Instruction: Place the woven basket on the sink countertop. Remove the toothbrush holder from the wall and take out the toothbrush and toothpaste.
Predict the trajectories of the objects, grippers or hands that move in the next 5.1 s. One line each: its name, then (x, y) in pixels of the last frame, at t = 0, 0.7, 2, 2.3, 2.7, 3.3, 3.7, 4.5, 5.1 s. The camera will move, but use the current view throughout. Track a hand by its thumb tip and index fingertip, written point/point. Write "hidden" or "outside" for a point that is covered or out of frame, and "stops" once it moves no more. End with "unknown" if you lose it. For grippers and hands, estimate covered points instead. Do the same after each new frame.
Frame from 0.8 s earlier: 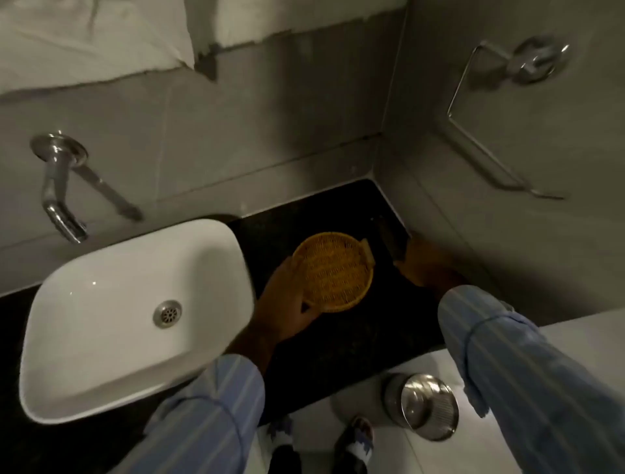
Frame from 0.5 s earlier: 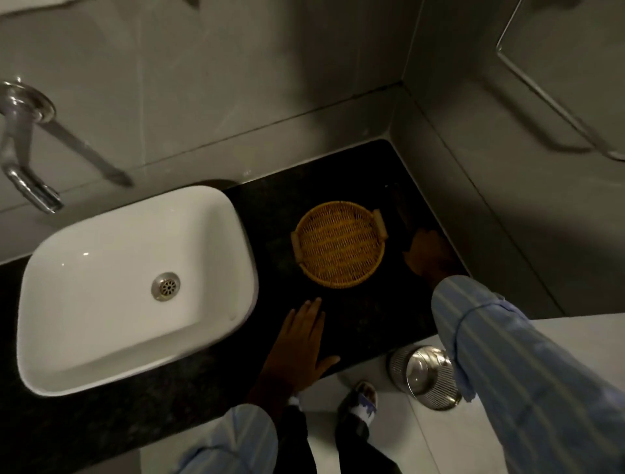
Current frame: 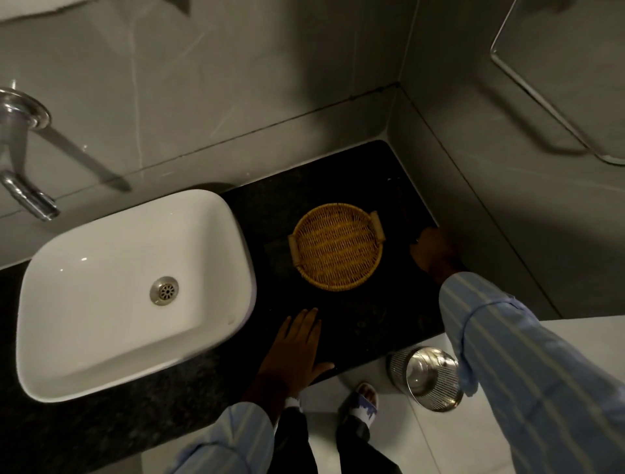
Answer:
slim brown toothbrush box: (407, 209) (363, 110) (373, 45) (386, 24) (419, 8) outside outside outside (472, 257)
white toothbrush: hidden hidden hidden hidden hidden hidden hidden (353, 101) (426, 266)
small toothpaste tube: hidden hidden hidden hidden hidden hidden hidden (320, 161) (410, 287)
left hand: (334, 364)/(317, 326) (304, 40)/(301, 32) outside outside outside outside outside (324, 166)/(336, 178) (421, 302)/(428, 298)
right hand: (417, 245)/(425, 244) (402, 156)/(416, 138) (449, 65)/(446, 37) outside/(396, 2) outside outside outside outside (490, 332)/(484, 325)

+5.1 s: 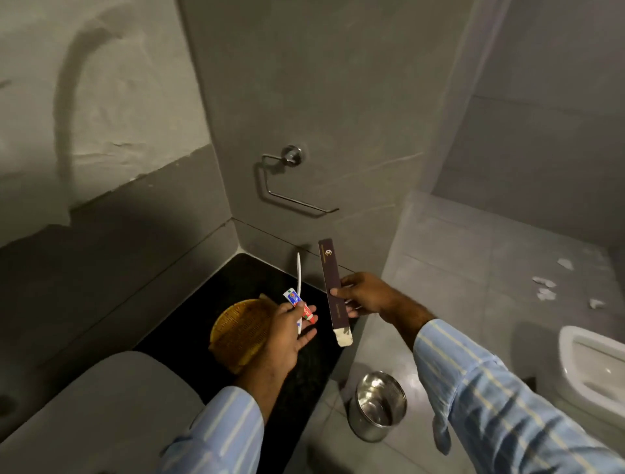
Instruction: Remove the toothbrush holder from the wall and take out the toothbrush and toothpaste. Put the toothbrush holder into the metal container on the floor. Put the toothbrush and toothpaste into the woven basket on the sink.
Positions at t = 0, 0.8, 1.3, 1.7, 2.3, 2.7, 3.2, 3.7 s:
slim brown toothbrush box: (334, 288) (402, 418) (381, 412) (371, 404) (371, 404) (371, 404) hidden hidden
white toothbrush: (299, 288) (387, 356) (375, 361) (384, 349) (321, 314) (290, 300) (243, 304) (240, 319)
small toothpaste tube: (299, 304) (384, 366) (374, 369) (376, 362) (318, 319) (244, 312) (231, 315) (227, 321)
left hand: (308, 307)/(311, 305) (389, 366)/(389, 370) (378, 369)/(377, 374) (378, 361)/(379, 365) (313, 320)/(311, 311) (241, 311)/(234, 306) (227, 316)/(220, 313) (216, 316)/(213, 319)
right hand: (336, 293)/(336, 295) (423, 379)/(421, 389) (408, 380)/(406, 387) (399, 353)/(401, 357) (333, 327)/(335, 321) (291, 303)/(293, 300) (242, 300)/(243, 302) (240, 320)/(242, 317)

